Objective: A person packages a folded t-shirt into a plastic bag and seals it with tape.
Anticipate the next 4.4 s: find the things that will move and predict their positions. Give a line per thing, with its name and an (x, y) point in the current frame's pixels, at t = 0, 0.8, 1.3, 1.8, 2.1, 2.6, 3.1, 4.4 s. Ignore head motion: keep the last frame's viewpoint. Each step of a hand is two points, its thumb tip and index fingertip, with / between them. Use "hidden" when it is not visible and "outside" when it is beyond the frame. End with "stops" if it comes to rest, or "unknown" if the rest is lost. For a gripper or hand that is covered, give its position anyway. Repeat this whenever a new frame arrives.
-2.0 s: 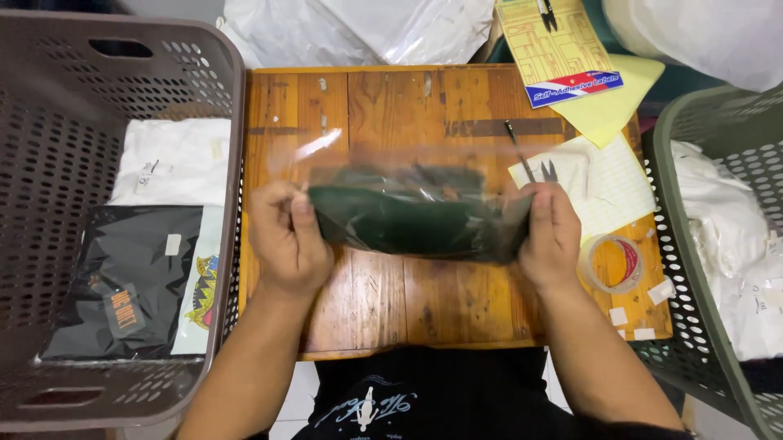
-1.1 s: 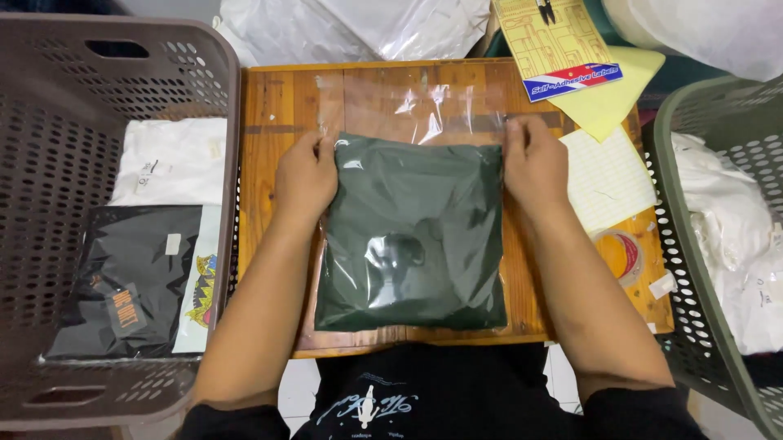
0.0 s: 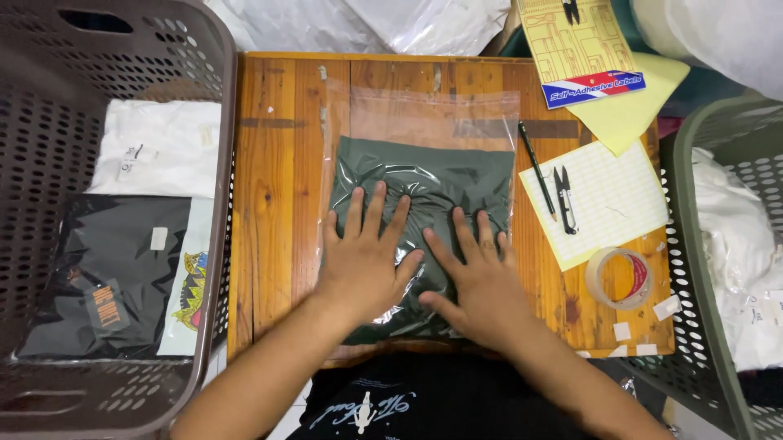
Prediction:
green t-shirt in clear plastic bag: (418, 232) (417, 240) (418, 240) (418, 245) (417, 246) (420, 248) (420, 248) (398, 242)
left hand: (421, 252)/(404, 202) (404, 131)/(397, 114) (405, 153)/(398, 142) (403, 144)/(394, 129) (429, 147)/(410, 125) (458, 165)/(454, 156) (445, 122)/(433, 96) (332, 108)/(331, 96)
right hand: (417, 295)/(426, 232) (519, 160)/(516, 160) (518, 160)/(513, 161) (511, 164)/(507, 166) (512, 156)/(506, 156) (510, 155)/(506, 156) (515, 153)/(510, 156) (333, 104)/(333, 95)

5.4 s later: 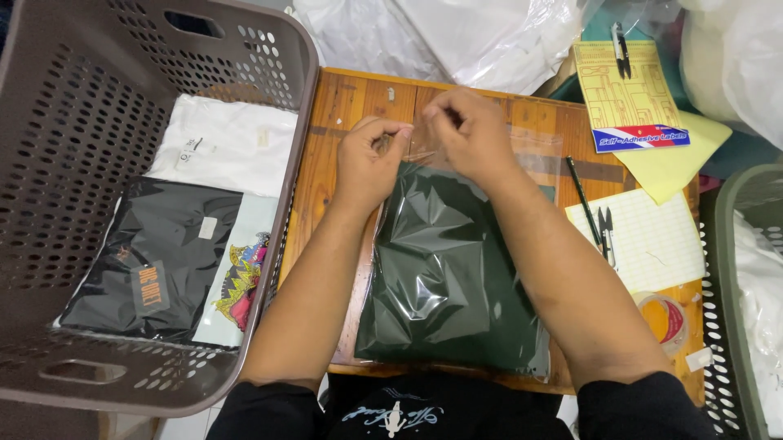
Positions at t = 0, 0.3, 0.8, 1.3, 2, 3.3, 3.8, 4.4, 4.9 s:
green t-shirt in clear plastic bag: (455, 263) (458, 257) (465, 258) (474, 259) (467, 264) (467, 253) (465, 251) (468, 245) (468, 245)
thin clear adhesive backing strip: (422, 125) (489, 106) (647, 136) hidden hidden hidden hidden hidden hidden
left hand: (408, 132)/(412, 127) (390, 121)/(392, 117) (390, 115)/(393, 111) (410, 142)/(402, 159) (399, 155)/(397, 157) (391, 145)/(393, 137) (392, 140)/(394, 138) (386, 136)/(391, 131) (394, 130)/(396, 125)
right hand: (432, 107)/(428, 114) (532, 74)/(525, 71) outside (692, 168)/(686, 172) (565, 184)/(564, 179) (564, 181)/(565, 174) (567, 169)/(564, 165) (567, 162)/(563, 158) (566, 156)/(565, 154)

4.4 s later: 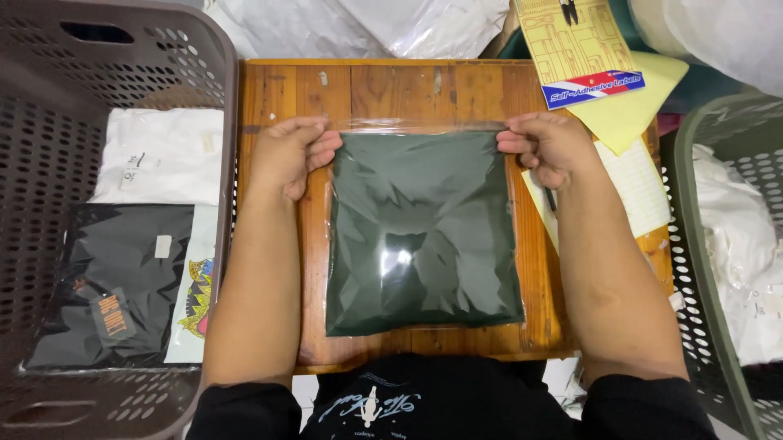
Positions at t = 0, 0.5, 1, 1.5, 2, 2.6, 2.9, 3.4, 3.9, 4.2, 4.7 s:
left hand: (319, 127)/(325, 121) (324, 121)/(327, 115) (318, 131)/(324, 124) (329, 138)/(327, 132) (328, 140)/(327, 130) (326, 148)/(322, 131) (326, 154)/(324, 134) (329, 175)/(325, 139) (325, 180)/(331, 164) (325, 172)/(331, 162) (414, 219)/(408, 168)
right hand: (512, 126)/(508, 123) (508, 121)/(509, 118) (529, 118)/(509, 122) (511, 132)/(511, 124) (515, 128)/(516, 120) (518, 141)/(529, 127) (519, 149)/(528, 131) (515, 156)/(515, 148) (508, 159)/(508, 153) (510, 158)/(513, 151) (456, 211)/(452, 163)

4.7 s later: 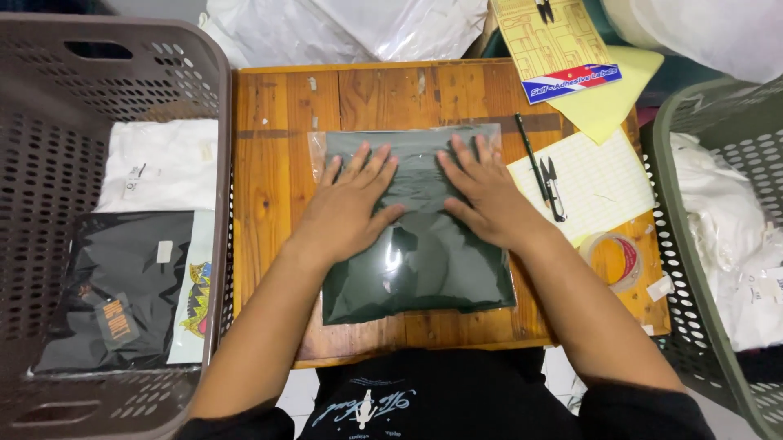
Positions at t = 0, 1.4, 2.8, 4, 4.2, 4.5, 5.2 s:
green t-shirt in clear plastic bag: (416, 222) (411, 194) (394, 206) (398, 196) (403, 193) (391, 202) (391, 202)
roll of masking tape: (611, 262) (611, 262) (611, 262) (611, 262) (629, 260) (609, 253) (458, 214)
left hand: (401, 209)/(394, 161) (307, 121)/(303, 108) (404, 197)/(385, 147) (407, 198)/(391, 151) (416, 206)/(402, 162) (514, 249)/(517, 216) (475, 256)/(459, 176)
right hand: (443, 201)/(437, 156) (518, 115)/(520, 102) (388, 243)/(414, 171) (503, 238)/(524, 200) (585, 276)/(621, 255) (588, 280)/(596, 276) (476, 257)/(489, 232)

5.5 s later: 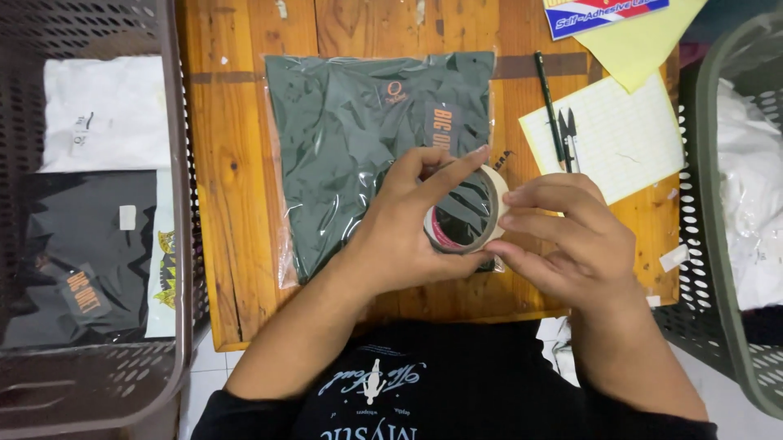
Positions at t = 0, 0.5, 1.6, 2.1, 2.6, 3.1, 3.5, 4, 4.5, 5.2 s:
roll of masking tape: (465, 209) (465, 211) (468, 218) (474, 237) (475, 243) (473, 247) (480, 257) (482, 271) (471, 269) (473, 288)
small piece of masking tape: hidden hidden hidden hidden hidden hidden hidden (547, 253) (514, 260) (520, 246)
left hand: (489, 257)/(484, 155) (494, 268)/(481, 158) (501, 259)/(475, 166) (506, 281)/(489, 195) (506, 293)/(494, 207) (506, 296)/(490, 212) (512, 312)/(504, 227) (492, 328)/(517, 230) (502, 307)/(516, 250) (512, 324)/(531, 260)
right hand: (486, 244)/(507, 222) (503, 235)/(509, 217) (506, 236)/(516, 234) (527, 245)/(530, 254) (506, 281)/(517, 252) (515, 260)/(519, 256) (534, 259)/(538, 262) (563, 247)/(562, 254) (527, 260)/(529, 261) (527, 241)/(527, 242)

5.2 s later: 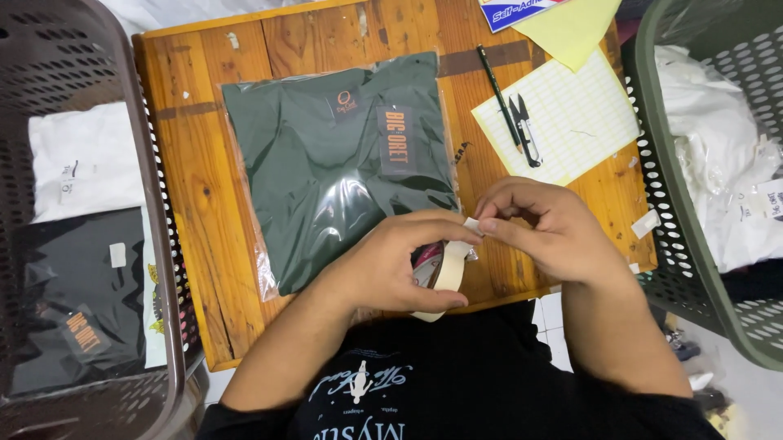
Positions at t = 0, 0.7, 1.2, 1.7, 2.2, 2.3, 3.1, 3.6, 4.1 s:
roll of masking tape: (438, 276) (443, 262) (440, 258) (435, 264) (434, 262) (435, 262) (436, 263) (453, 258) (561, 209)
black thread snips: (524, 130) (535, 131) (509, 248) (496, 243) (478, 246) (479, 244) (581, 171) (566, 171) (566, 171)
small piece of masking tape: (471, 229) (466, 213) (464, 205) (464, 210) (463, 209) (464, 208) (466, 193) (441, 165) (427, 192)
left hand: (469, 303)/(480, 240) (473, 288)/(476, 225) (471, 285)/(475, 218) (472, 285)/(473, 217) (471, 287)/(475, 218) (472, 288)/(474, 217) (469, 290)/(477, 201) (477, 294)/(455, 171) (422, 220)/(423, 208)
right hand: (479, 223)/(480, 225) (531, 158)/(548, 122) (512, 260)/(498, 249) (494, 241)/(484, 238) (475, 243)/(467, 240) (475, 241)/(469, 240) (561, 178)/(600, 147) (440, 296)/(453, 231) (524, 208)/(580, 156)

